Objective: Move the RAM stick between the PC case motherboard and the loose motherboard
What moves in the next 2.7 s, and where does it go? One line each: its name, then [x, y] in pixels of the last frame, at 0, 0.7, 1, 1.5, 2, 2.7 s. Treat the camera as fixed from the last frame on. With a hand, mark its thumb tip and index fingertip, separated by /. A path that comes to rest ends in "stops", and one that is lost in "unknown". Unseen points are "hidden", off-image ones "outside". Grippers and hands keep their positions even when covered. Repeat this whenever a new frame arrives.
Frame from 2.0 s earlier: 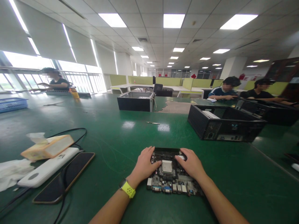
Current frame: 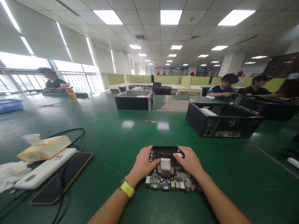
black motherboard with silver CPU: [168, 170] [168, 170] [168, 170] [167, 168] [148, 144] [107, 127]
dark RAM stick: [165, 148] [165, 148] [165, 148] [164, 148] [141, 134] [106, 120]
left hand: [157, 160]/[155, 147] [157, 160]/[154, 147] [156, 158]/[151, 144] [186, 183]/[192, 181] [161, 152]/[163, 147] [116, 130]/[118, 126]
right hand: [176, 154]/[178, 147] [176, 154]/[177, 147] [175, 154]/[177, 147] [177, 149]/[180, 142] [200, 117]/[206, 111] [203, 116]/[207, 114]

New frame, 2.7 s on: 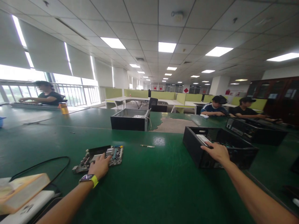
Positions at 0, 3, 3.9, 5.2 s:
open black PC case with blue fan: [218, 147] [176, 190] [176, 190] [179, 185]
left hand: [109, 163]/[112, 155] [164, 180]/[165, 179] [166, 191]/[165, 181] [104, 166]/[103, 164]
right hand: [202, 146]/[206, 143] [183, 178]/[182, 174] [181, 178]/[180, 173] outside/[118, 215]

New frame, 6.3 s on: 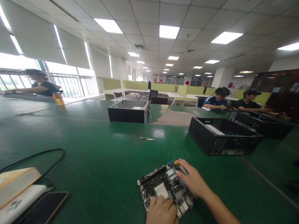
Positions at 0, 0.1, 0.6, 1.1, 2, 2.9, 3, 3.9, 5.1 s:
black motherboard with silver CPU: [165, 192] [165, 193] [167, 199] [167, 200] [167, 201] [167, 201] [167, 201] [168, 203] [111, 158]
dark RAM stick: [153, 175] [155, 174] [164, 174] [165, 174] [166, 173] [166, 173] [166, 173] [165, 174] [105, 147]
right hand: [180, 170]/[179, 161] [175, 178]/[174, 166] [180, 187]/[181, 174] [181, 186]/[180, 175] [179, 186]/[180, 175] [177, 189]/[179, 173] [177, 188]/[179, 173] [178, 186]/[181, 173] [211, 136]/[218, 134]

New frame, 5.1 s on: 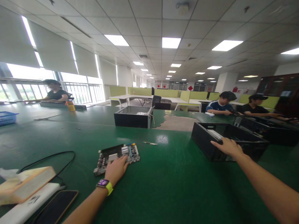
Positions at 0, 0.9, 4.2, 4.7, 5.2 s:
black motherboard with silver CPU: [117, 159] [92, 157] [94, 160] [92, 159] [94, 158]
open black PC case with blue fan: [228, 142] [220, 151] [179, 191] [179, 191] [184, 189]
dark RAM stick: [112, 149] [93, 148] stops
left hand: [128, 162]/[128, 157] [123, 150]/[120, 144] [167, 168]/[169, 168] [112, 151]/[106, 148] [106, 159]/[108, 156]
right hand: [213, 141]/[221, 139] [202, 148]/[207, 145] [176, 164]/[179, 163] unknown

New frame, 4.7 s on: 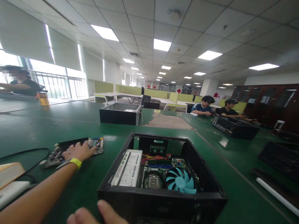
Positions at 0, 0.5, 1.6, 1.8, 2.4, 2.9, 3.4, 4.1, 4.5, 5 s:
black motherboard with silver CPU: [73, 152] [75, 152] [150, 186] [149, 187] [148, 194] stops
open black PC case with blue fan: [161, 178] [166, 173] [204, 139] stops
dark RAM stick: [73, 142] [74, 143] [146, 165] [147, 166] [146, 168] [147, 171] [146, 171] stops
left hand: [97, 145]/[89, 143] [89, 155]/[91, 152] [162, 209]/[168, 193] [139, 177]/[141, 169] [136, 175]/[135, 161] [135, 175]/[135, 167] [135, 178]/[137, 168] [136, 177]/[136, 163] [136, 176]/[135, 162] [136, 178]/[138, 166]

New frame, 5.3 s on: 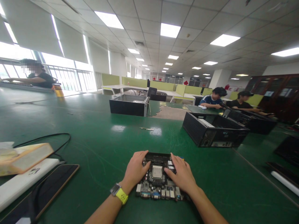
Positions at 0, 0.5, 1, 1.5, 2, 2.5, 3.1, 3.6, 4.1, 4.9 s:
dark RAM stick: [159, 155] [159, 156] [159, 157] [159, 158] stops
left hand: [148, 162]/[149, 152] [148, 162]/[150, 153] [148, 163]/[150, 152] [148, 165]/[149, 153] [143, 168]/[144, 163] [151, 176]/[154, 170] [153, 176]/[155, 175] stops
right hand: [167, 168]/[171, 154] [166, 169]/[171, 155] [167, 168]/[172, 155] [167, 169]/[171, 156] [171, 168]/[174, 158] [175, 163]/[173, 158] [174, 165]/[172, 160] stops

